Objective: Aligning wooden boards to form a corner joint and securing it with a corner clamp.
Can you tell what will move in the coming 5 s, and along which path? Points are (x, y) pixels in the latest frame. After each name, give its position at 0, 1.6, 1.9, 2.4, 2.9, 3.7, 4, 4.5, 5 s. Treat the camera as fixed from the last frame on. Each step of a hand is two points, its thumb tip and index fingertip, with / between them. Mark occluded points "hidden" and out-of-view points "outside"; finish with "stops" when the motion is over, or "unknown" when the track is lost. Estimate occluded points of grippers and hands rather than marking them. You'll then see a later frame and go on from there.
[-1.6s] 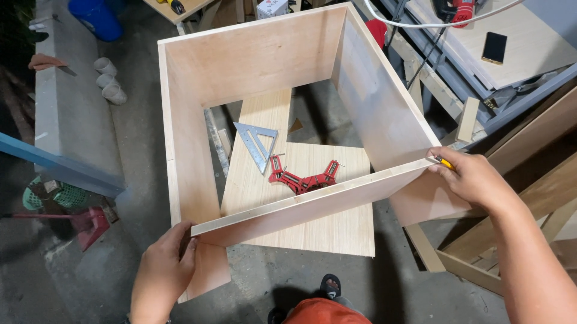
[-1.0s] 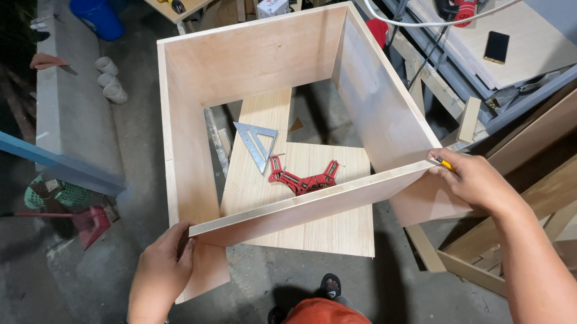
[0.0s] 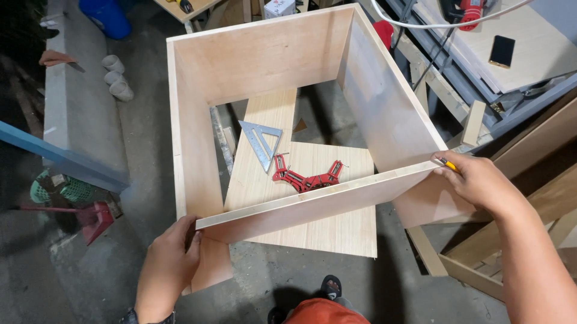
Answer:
plywood divider board: (317, 205) (343, 194) (336, 200) (335, 200) (346, 194) (326, 203) (324, 204) stops
yellow pencil: (450, 165) (455, 157) hidden hidden hidden (490, 168) (471, 166) stops
left hand: (198, 232)/(204, 231) (199, 236)/(199, 221) (194, 246)/(196, 222) (193, 247)/(194, 221) (190, 231)/(202, 227) (191, 234)/(193, 218) (192, 234)/(197, 228) stops

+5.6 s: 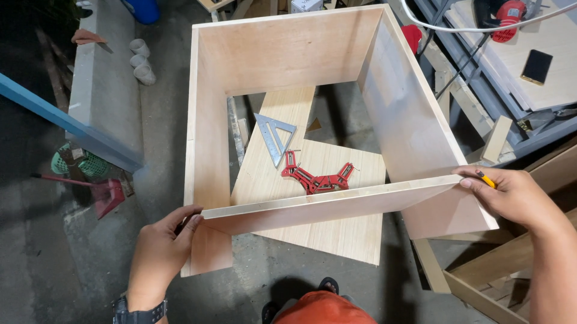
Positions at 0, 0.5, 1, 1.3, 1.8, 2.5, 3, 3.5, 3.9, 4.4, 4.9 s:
plywood divider board: (329, 205) (329, 205) (306, 209) stops
red corner clamp: (334, 180) (334, 180) (334, 180) (334, 180) (324, 175) (372, 158) (530, 239) (493, 172) (472, 147) (476, 181) (461, 185)
yellow pencil: (487, 180) (518, 168) (320, 143) (303, 161) (332, 161) (434, 163) (535, 189) outside outside (551, 180) (519, 227)
left hand: (198, 219)/(203, 213) (196, 215)/(194, 197) (197, 206)/(192, 186) (187, 194)/(190, 181) (185, 189)/(191, 179) (319, 305)/(328, 299) (532, 275)/(527, 247) (490, 197)/(481, 178) (451, 163)/(451, 153) (459, 166)/(458, 167) (438, 172)/(426, 162)
right hand: (464, 183)/(455, 179) (491, 166)/(495, 148) (323, 148)/(318, 151) (310, 177)/(318, 170) (304, 176)/(322, 172) (405, 174)/(381, 154) (543, 297)/(554, 262) (574, 198)/(555, 183) (524, 138)/(523, 117) (521, 174)/(486, 168) (495, 202)/(470, 189)

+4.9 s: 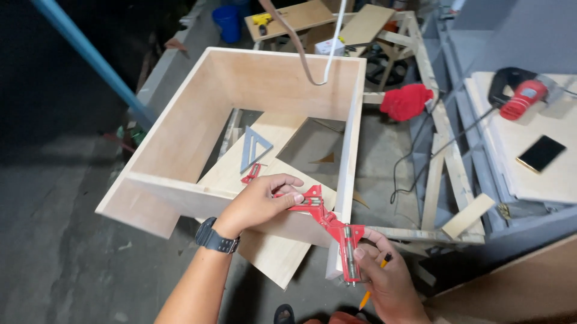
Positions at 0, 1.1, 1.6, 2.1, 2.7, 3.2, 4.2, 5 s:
red corner clamp: (330, 221) (328, 225) (332, 236) (338, 240) (341, 231) (341, 233) (337, 233) (335, 233)
yellow pencil: (375, 283) (376, 272) (374, 224) (364, 205) (358, 195) (351, 181) (337, 175) (343, 172)
left hand: (300, 199)/(304, 190) (296, 215)/(303, 198) (319, 271)/(318, 257) (335, 276)/(334, 268) (342, 277)/(340, 265) (345, 273)/(337, 264) (343, 267)/(340, 269) (341, 267)/(339, 268)
right hand: (358, 249)/(352, 233) (358, 245)/(362, 229) (361, 193)/(366, 185) (337, 182)/(334, 180) (324, 178)/(321, 177) (322, 182)/(319, 181) (318, 181)/(317, 186) (326, 178)/(322, 180)

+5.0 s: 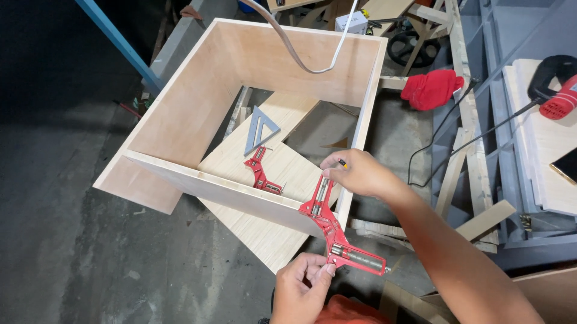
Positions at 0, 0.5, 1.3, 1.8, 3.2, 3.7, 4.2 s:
red corner clamp: (332, 229) (333, 228) (341, 230) (319, 226) (310, 218) (316, 227) (331, 217)
yellow pencil: (345, 166) (356, 163) (404, 292) (377, 287) (365, 292) (362, 284) hidden
left hand: (331, 266)/(330, 267) (329, 267)/(328, 267) (320, 199)/(322, 199) (276, 204)/(283, 193) (274, 209)/(277, 193) (299, 189)/(307, 173) (337, 163)/(347, 161)
right hand: (326, 171)/(322, 172) (334, 168)/(325, 173) (384, 259)/(368, 260) (357, 262)/(340, 257) (339, 272)/(344, 247) (332, 267)/(333, 264) (356, 220)/(360, 214)

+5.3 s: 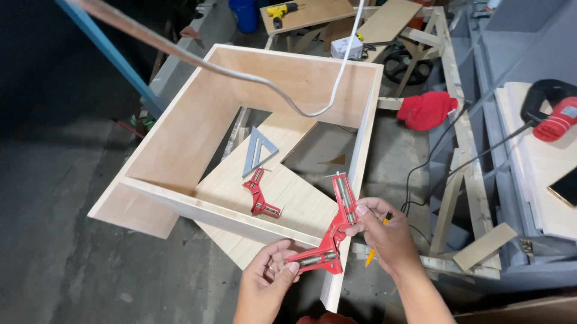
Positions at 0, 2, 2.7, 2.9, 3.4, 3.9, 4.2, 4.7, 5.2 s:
red corner clamp: (335, 234) (319, 257) (335, 230) (334, 230) (337, 229) (331, 227) stops
yellow pencil: (377, 243) (354, 216) (384, 223) (382, 225) (383, 224) (386, 237) (385, 233) (384, 230) (382, 228)
right hand: (360, 209)/(354, 208) (328, 222)/(314, 215) (358, 222)/(345, 214) (357, 219)/(345, 210) (360, 214)/(352, 212) (362, 220)/(353, 214) stops

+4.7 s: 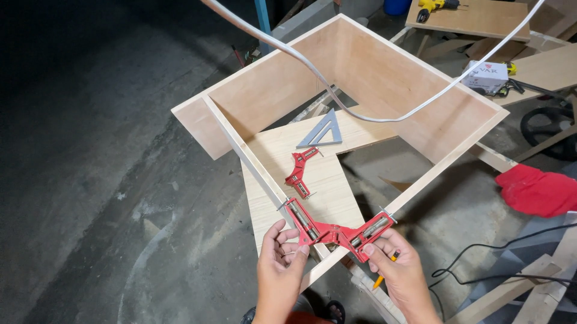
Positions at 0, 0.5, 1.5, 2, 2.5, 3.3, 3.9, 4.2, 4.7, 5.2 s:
red corner clamp: (336, 234) (334, 234) (323, 240) (317, 247) (306, 252) (312, 250) (316, 252) (316, 253) (314, 259) (315, 259)
yellow pencil: (385, 272) (384, 269) (375, 308) outside (365, 313) (369, 313) (379, 315) hidden hidden hidden
left hand: (305, 247)/(286, 222) (304, 247)/(291, 228) (298, 213)/(306, 203) (303, 209)/(313, 203) (290, 218)/(298, 213) (291, 223)/(295, 215) (294, 231)/(298, 221) (295, 230)/(300, 221) (300, 224)/(301, 209) (307, 248)/(306, 222)
right hand: (366, 246)/(365, 233) (366, 245)/(366, 237) (348, 297)/(342, 290) (367, 303)/(339, 291) (334, 313)/(323, 302) (338, 311)/(326, 298) (346, 314)/(334, 300) (342, 317)/(333, 302) outside/(327, 315) (342, 323)/(329, 308)

